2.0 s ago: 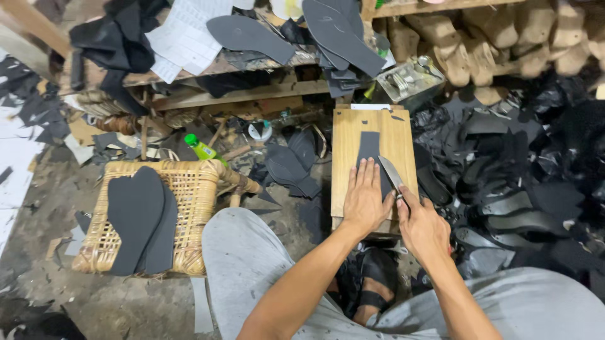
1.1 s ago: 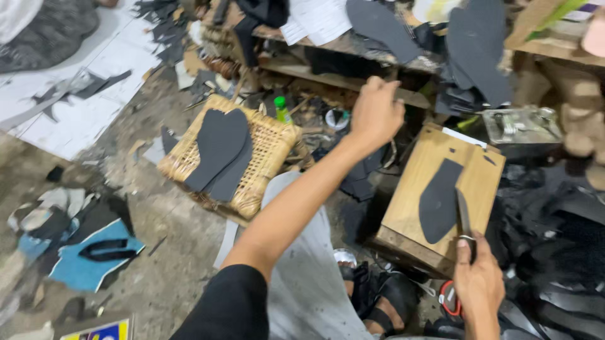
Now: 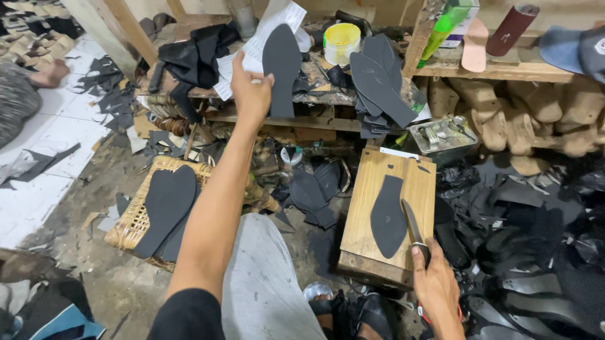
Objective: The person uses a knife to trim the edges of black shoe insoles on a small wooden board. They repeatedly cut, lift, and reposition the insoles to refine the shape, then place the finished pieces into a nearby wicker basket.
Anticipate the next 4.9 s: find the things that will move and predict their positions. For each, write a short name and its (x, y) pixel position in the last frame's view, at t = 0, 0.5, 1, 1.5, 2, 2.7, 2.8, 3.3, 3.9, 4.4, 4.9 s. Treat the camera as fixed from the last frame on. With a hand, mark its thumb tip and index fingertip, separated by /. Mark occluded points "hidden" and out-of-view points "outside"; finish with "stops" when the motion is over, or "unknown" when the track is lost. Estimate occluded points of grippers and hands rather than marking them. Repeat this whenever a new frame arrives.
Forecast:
knife with dark handle: (415, 233) (417, 238) (422, 239) (421, 248) (424, 238) (428, 221) (430, 219) (434, 207) (437, 199) (438, 193) (437, 190)
black shoe insole: (389, 216) (389, 216) (389, 216) (387, 214) (394, 209) (397, 202) (398, 201) (402, 198) (404, 193) stops
black shoe insole: (282, 69) (213, 146) (172, 202) stops
left hand: (270, 78)/(251, 58) (193, 157)/(195, 142) (338, 246)/(337, 225) (406, 262)/(393, 224) (414, 247)/(403, 213) (416, 238)/(406, 205) (417, 237)/(407, 204) (425, 229)/(414, 199) (428, 225)/(419, 195) (423, 215)/(422, 192) (426, 215)/(423, 191)
right hand: (417, 249)/(432, 239) (419, 254)/(434, 245) (424, 257)/(437, 250) (423, 272)/(432, 255) (429, 259)/(433, 244) (432, 242)/(435, 227) (432, 239)/(436, 225) (436, 229)/(440, 214) (434, 220)/(440, 207) (433, 214)/(441, 202) (433, 212)/(440, 199)

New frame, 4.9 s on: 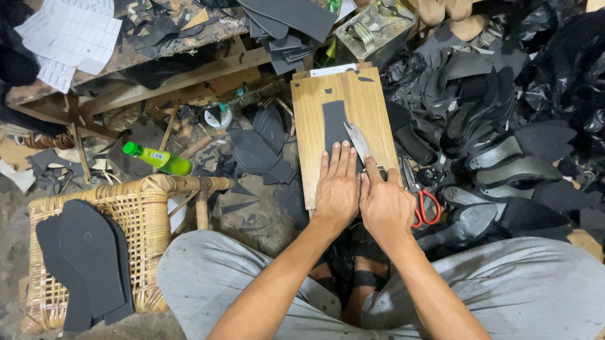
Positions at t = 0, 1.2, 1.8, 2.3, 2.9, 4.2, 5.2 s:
knife with dark handle: (362, 149) (360, 133) (358, 125) (360, 124) (379, 118) (365, 132) (363, 123)
black shoe insole: (337, 141) (340, 138) (340, 137) (344, 140) (346, 141) (344, 133) (340, 121)
left hand: (360, 177)/(350, 150) (359, 179)/(358, 150) (360, 181)/(355, 146) (359, 186)/(357, 146) (363, 179)/(350, 147) (365, 172)/(350, 140) (365, 160)/(348, 132)
right hand: (363, 177)/(368, 158) (361, 159)/(366, 140) (357, 148)/(363, 130) (360, 147)/(364, 128) (383, 137)/(386, 122) (369, 162)/(371, 141) (367, 151)/(368, 131)

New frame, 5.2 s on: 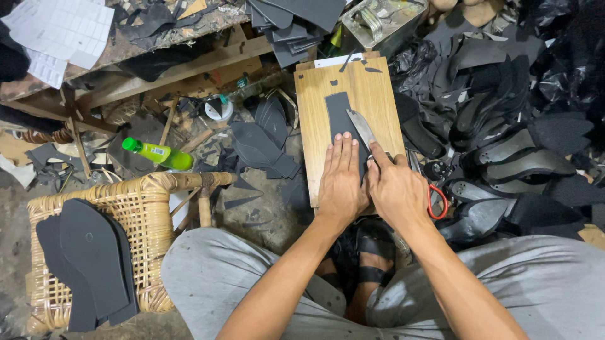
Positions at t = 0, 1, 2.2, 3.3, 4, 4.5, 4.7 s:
knife with dark handle: (367, 134) (362, 125) (359, 105) (453, 154) (562, 278) (400, 184) (379, 172)
black shoe insole: (344, 132) (342, 130) (344, 125) (387, 165) (414, 277) (364, 168) (353, 160)
left hand: (368, 170)/(351, 141) (363, 167)/(352, 139) (374, 175)/(357, 134) (379, 151)/(383, 143) (387, 259)/(398, 239) (358, 169)/(338, 144) (360, 166)/(334, 141)
right hand: (371, 164)/(372, 142) (364, 153)/(366, 132) (359, 131)/(363, 112) (408, 195)/(452, 155) outside/(540, 273) (402, 211)/(413, 181) (386, 207)/(390, 180)

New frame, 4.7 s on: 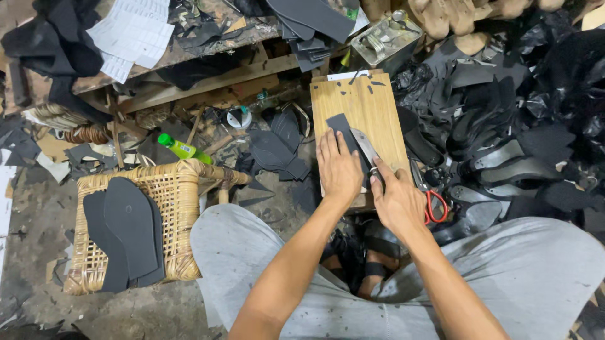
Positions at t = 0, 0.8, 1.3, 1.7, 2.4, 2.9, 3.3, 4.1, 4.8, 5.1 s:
knife with dark handle: (370, 154) (354, 126) (353, 122) (351, 122) (349, 121) (348, 119) (347, 119) (403, 132) (437, 153) (435, 151)
black shoe insole: (351, 148) (342, 129) (342, 130) (341, 131) (341, 130) (339, 130) (338, 131) (360, 141) (372, 162) (372, 159)
left hand: (356, 153)/(336, 133) (351, 140)/(332, 120) (350, 140)/(333, 120) (349, 142)/(332, 121) (351, 145)/(332, 121) (349, 142)/(332, 121) (347, 141)/(332, 123) (348, 113)/(339, 97) (343, 115)/(348, 90) (344, 115)/(345, 93)
right hand: (375, 181)/(379, 161) (359, 147)/(360, 132) (357, 147)/(359, 131) (354, 147)/(356, 130) (352, 144)/(354, 128) (349, 141)/(353, 125) (348, 140)/(352, 124) (378, 161)/(405, 127) (398, 211)/(435, 163) (400, 207)/(432, 165)

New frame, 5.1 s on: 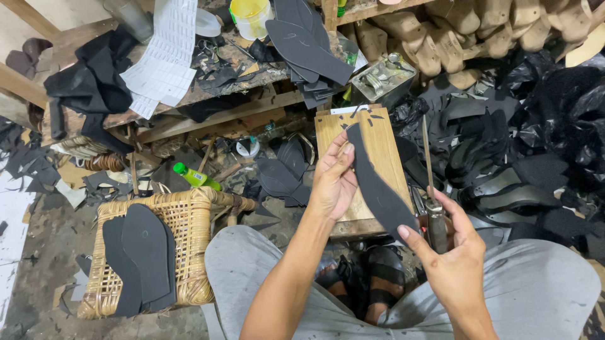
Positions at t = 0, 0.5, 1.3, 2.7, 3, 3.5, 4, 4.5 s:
knife with dark handle: (430, 182) (379, 180) (363, 163) (362, 153) (367, 162) (368, 160) (393, 168) (411, 169)
black shoe insole: (377, 189) (363, 184) (355, 169) (355, 167) (357, 167) (357, 169) (370, 187) (371, 185)
left hand: (352, 151)/(352, 132) (357, 179)/(341, 158) (361, 178)/(345, 157) (363, 174)/(346, 157) (362, 176)/(346, 156) (364, 178)/(347, 158) (370, 174)/(353, 150) (362, 158)/(364, 153)
right hand: (403, 230)/(429, 194) (382, 203)/(391, 182) (366, 184)/(371, 170) (363, 170)/(368, 157) (370, 183)/(375, 168) (366, 178)/(372, 164) (378, 186)/(394, 172) (387, 198)/(409, 176)

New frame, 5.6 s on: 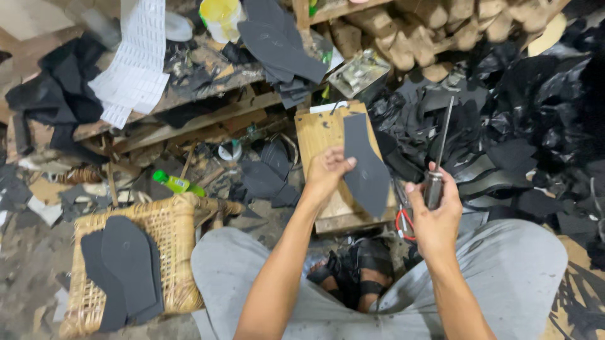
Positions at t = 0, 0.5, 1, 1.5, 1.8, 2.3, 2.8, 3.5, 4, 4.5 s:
knife with dark handle: (440, 157) (379, 177) (360, 184) (360, 186) (357, 183) (356, 183) (356, 180) (356, 176) (356, 171) (355, 166)
black shoe insole: (365, 167) (349, 168) (350, 170) (351, 169) (350, 168) (349, 167) (349, 165) (350, 163) stops
left hand: (354, 162)/(347, 149) (370, 204)/(354, 178) (368, 224)/(360, 197) (364, 218)/(360, 193) (364, 219)/(362, 195) (363, 222)/(359, 194) (363, 220)/(359, 191) (365, 220)/(359, 189) (366, 217)/(358, 187) (368, 215)/(358, 183)
right hand: (409, 183)/(432, 162) (385, 198)/(387, 179) (365, 207)/(365, 189) (367, 209)/(366, 190) (363, 206)/(361, 188) (360, 202)/(359, 186) (360, 199)/(360, 182) (361, 195)/(361, 178) (360, 190)/(359, 173) (359, 185)/(358, 169)

